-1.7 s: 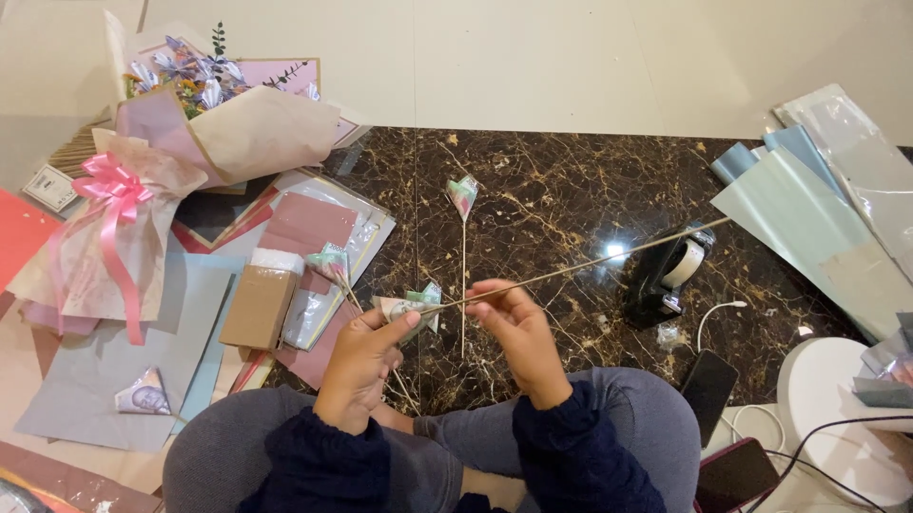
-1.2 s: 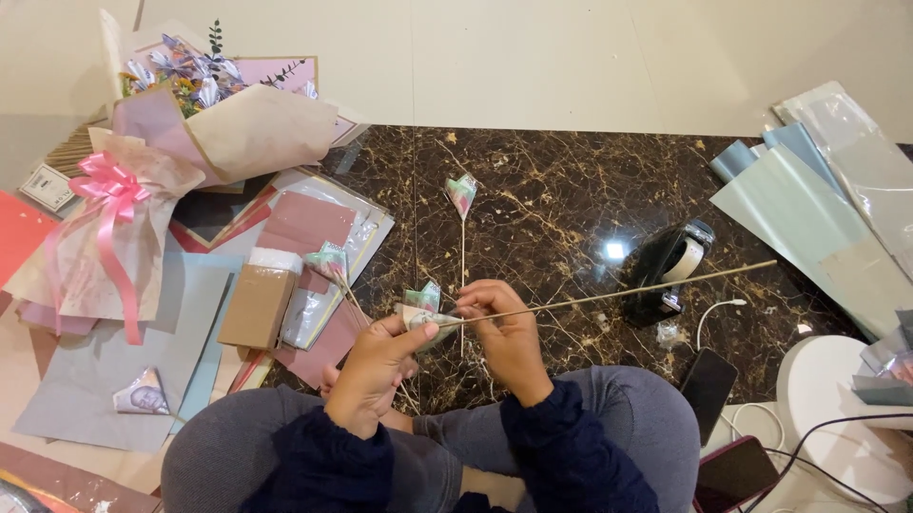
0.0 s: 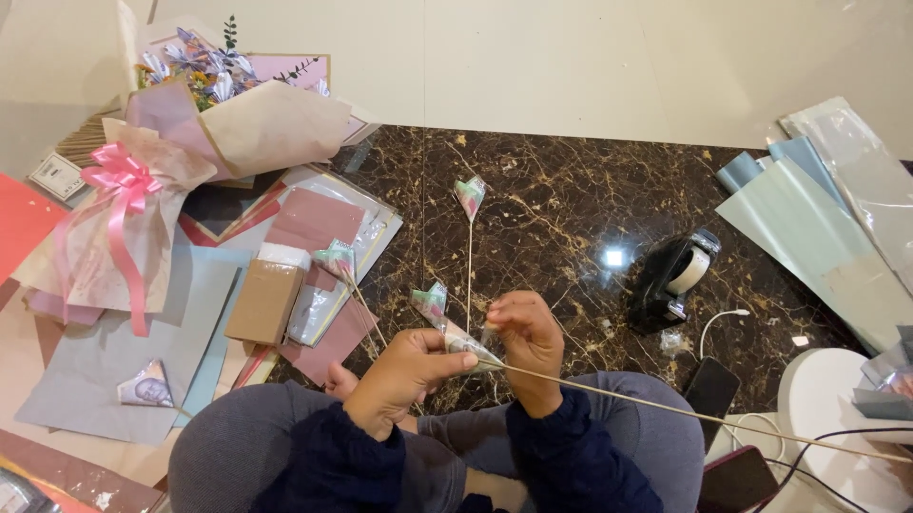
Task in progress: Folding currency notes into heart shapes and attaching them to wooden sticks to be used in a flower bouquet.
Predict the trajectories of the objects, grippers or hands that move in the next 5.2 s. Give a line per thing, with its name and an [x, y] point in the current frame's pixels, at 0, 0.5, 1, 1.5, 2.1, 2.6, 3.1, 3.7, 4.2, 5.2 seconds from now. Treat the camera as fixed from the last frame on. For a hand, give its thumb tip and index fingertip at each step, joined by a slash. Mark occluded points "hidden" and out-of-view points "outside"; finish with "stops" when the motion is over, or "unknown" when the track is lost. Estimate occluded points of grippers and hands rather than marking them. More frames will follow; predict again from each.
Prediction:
folded banknote heart on a wooden stick: [465, 346] [456, 336] [430, 315] [433, 316] [427, 313] [420, 309] [428, 315] stops
left hand: [468, 358]/[468, 361] [464, 351]/[468, 347] [448, 321]/[445, 336] [446, 323]/[440, 342] [440, 316]/[437, 330] [436, 314]/[435, 330] [450, 327]/[444, 336] [443, 330]/[440, 335] [448, 335]/[439, 349] [444, 329]/[440, 341]
right hand: [492, 322]/[493, 321] [531, 294]/[534, 280] [504, 310]/[497, 309] [481, 306]/[479, 312] [462, 316]/[462, 316] [453, 320]/[453, 316] [461, 313]/[469, 295] [462, 325]/[464, 325] [458, 327]/[462, 325] [454, 324]/[462, 323]

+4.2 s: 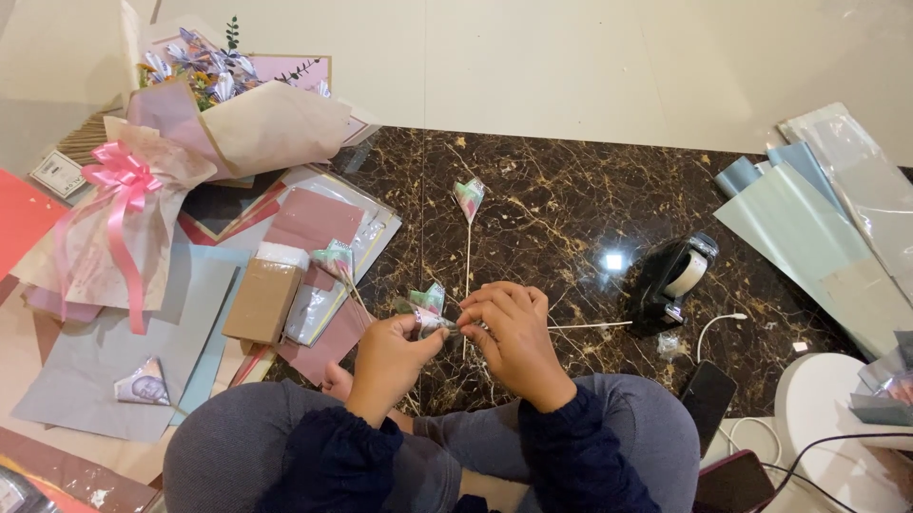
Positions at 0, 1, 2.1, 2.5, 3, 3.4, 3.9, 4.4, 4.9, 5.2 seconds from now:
folded banknote heart on a wooden stick: [429, 322] [424, 317] [430, 318] [419, 311] [434, 323] [475, 373] [403, 308] [413, 299] [392, 271] [355, 264]
left hand: [447, 336]/[438, 349] [443, 330]/[439, 341] [448, 331]/[432, 354] [433, 316]/[431, 320] [433, 327]/[439, 324] [473, 376]/[476, 375] [417, 319]/[398, 338] [430, 327]/[408, 303] [391, 296]/[356, 258] [390, 296]/[391, 270]
right hand: [457, 328]/[462, 325] [454, 325]/[461, 324] [457, 329]/[459, 319] [453, 332]/[460, 318] [465, 329]/[467, 327] [491, 378]/[464, 317] [482, 316]/[473, 297] [507, 306]/[496, 296] [470, 321]/[461, 314] [429, 344]/[421, 325]

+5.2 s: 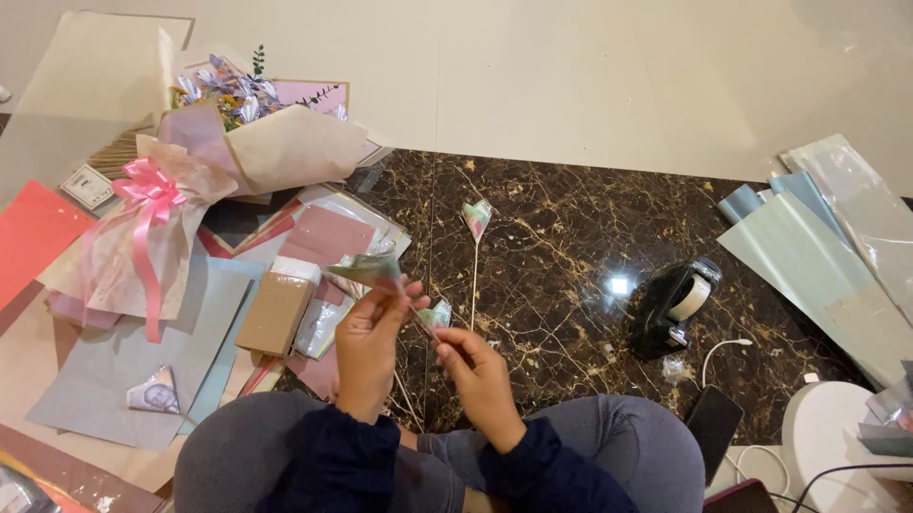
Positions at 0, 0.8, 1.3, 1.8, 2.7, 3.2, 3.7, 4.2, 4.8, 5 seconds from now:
folded banknote heart on a wooden stick: [374, 272] [337, 249] [516, 180] [511, 219] [505, 213] stops
folded banknote heart on a wooden stick: [350, 270] [350, 270] [350, 270] [350, 270] [350, 270] [350, 270] [350, 270] [350, 270] [341, 235] [314, 264]
left hand: [406, 302]/[408, 279] [364, 291]/[359, 273] [379, 285]/[346, 261] [384, 296]/[358, 267] [375, 295]/[351, 264] [369, 295]/[346, 264] [337, 290]/[311, 262] [253, 281]/[238, 262] [274, 273]/[256, 260] [292, 266]/[264, 252]
right hand: [441, 352]/[434, 333] [441, 435]/[433, 435] [470, 349]/[472, 340] [475, 348]/[484, 343] [473, 346]/[489, 337] [480, 344]/[492, 335] [490, 326]/[492, 317] [398, 394]/[413, 374] [414, 375]/[418, 362] [457, 353]/[456, 342]

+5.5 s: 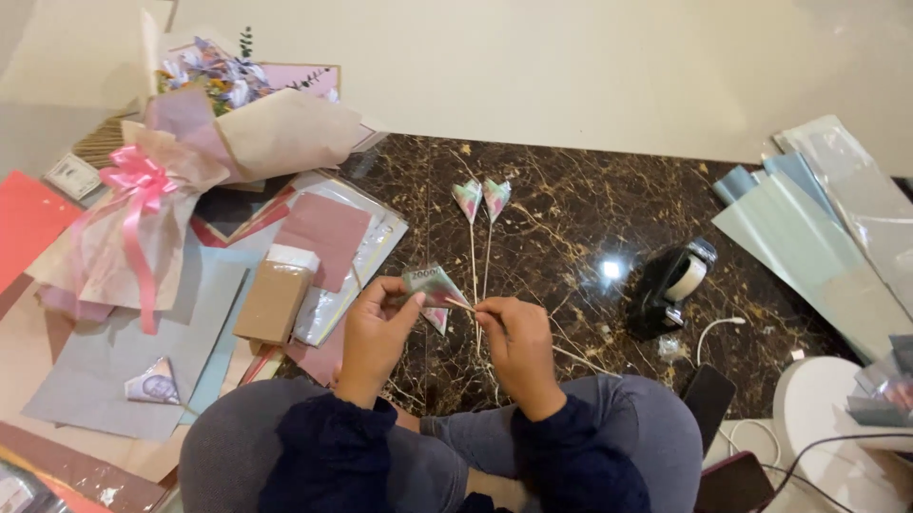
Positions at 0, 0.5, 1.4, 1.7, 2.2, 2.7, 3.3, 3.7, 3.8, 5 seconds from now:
folded banknote heart on a wooden stick: [431, 285] [455, 300] [460, 311] [461, 314] [470, 309] [467, 311] [469, 315] [470, 316] [467, 309] [481, 314]
left hand: [421, 300]/[413, 296] [446, 317]/[442, 307] [458, 326]/[453, 323] [460, 330]/[452, 325] [469, 330]/[457, 332] [464, 322]/[454, 327] [465, 326]/[461, 327] [467, 326]/[462, 327] [466, 318]/[462, 323] [479, 332]/[480, 324]
right hand: [477, 315]/[477, 309] [497, 303]/[497, 305] [495, 321]/[499, 322] [500, 325]/[499, 327] [505, 315]/[504, 322] [504, 323]/[501, 330] [496, 327]/[500, 331] [496, 331]/[497, 334] [502, 326]/[498, 315] [514, 314]/[515, 305]

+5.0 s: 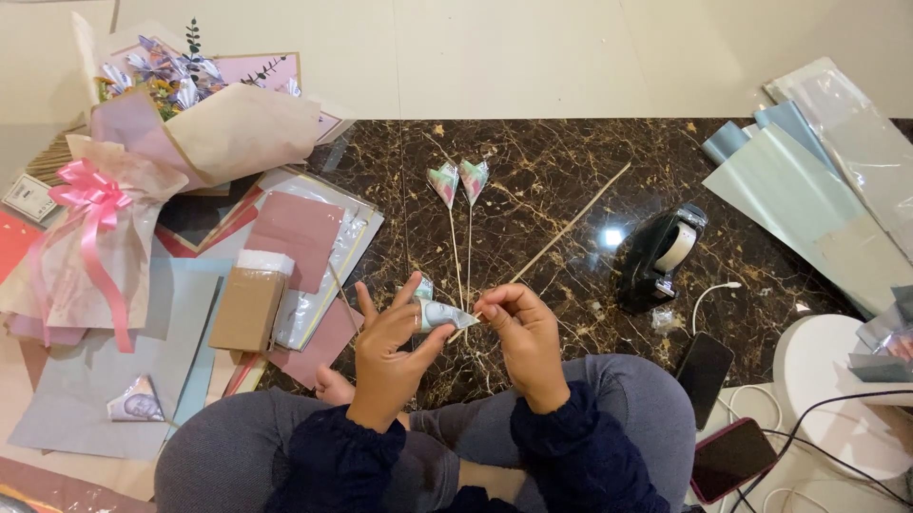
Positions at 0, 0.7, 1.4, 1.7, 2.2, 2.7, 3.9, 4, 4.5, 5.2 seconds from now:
folded banknote heart on a wooden stick: [441, 316] [434, 308] [443, 315] [448, 316] [435, 312] [438, 316] [428, 315] [426, 304] [414, 331] [404, 309]
left hand: [449, 331]/[448, 323] [446, 321]/[439, 319] [451, 330]/[445, 351] [453, 330]/[452, 339] [443, 330]/[446, 319] [451, 335]/[436, 332] [413, 301]/[424, 314] [433, 312]/[425, 307] [424, 313]/[418, 326] [425, 317]/[425, 313]
right hand: [485, 309]/[487, 300] [488, 299]/[486, 287] [469, 323]/[472, 312] [477, 325]/[479, 315] [458, 326]/[471, 312] [471, 323]/[472, 308] [465, 331]/[470, 317] [469, 323]/[470, 316] [471, 315]/[465, 317] [470, 322]/[464, 329]

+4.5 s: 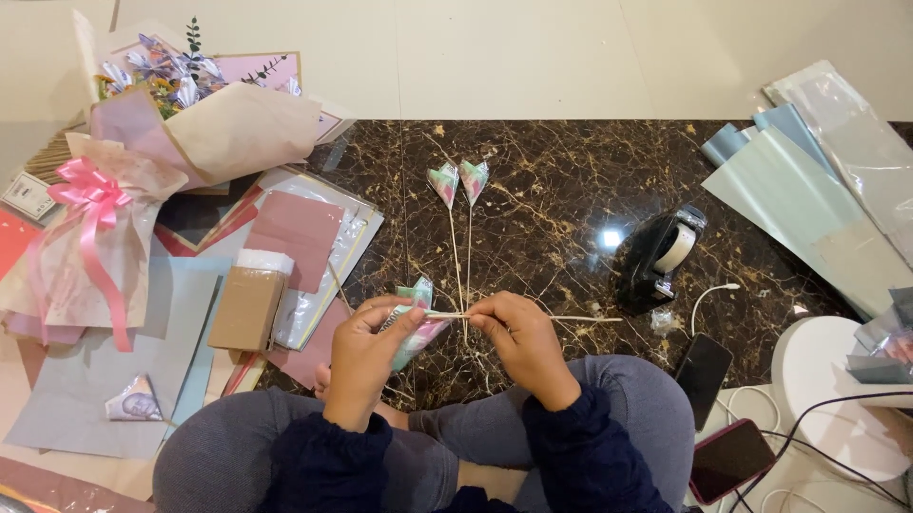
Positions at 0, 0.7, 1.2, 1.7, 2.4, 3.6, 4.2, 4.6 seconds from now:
folded banknote heart on a wooden stick: [415, 331] [405, 309] [415, 309] [408, 303] [417, 310] [416, 309] [432, 311] [436, 310]
left hand: [426, 313]/[419, 326] [426, 317]/[426, 312] [442, 338]/[428, 323] [428, 314]/[420, 337] [425, 319]/[420, 334] [427, 320]/[412, 345] [450, 335]/[428, 348] [444, 333]/[426, 338]
right hand: [473, 315]/[466, 317] [471, 322]/[465, 329] [476, 316]/[467, 328] [465, 326]/[465, 325] [470, 330]/[467, 337] [446, 343]/[446, 337] [463, 349]/[462, 339] [461, 360]/[462, 353]

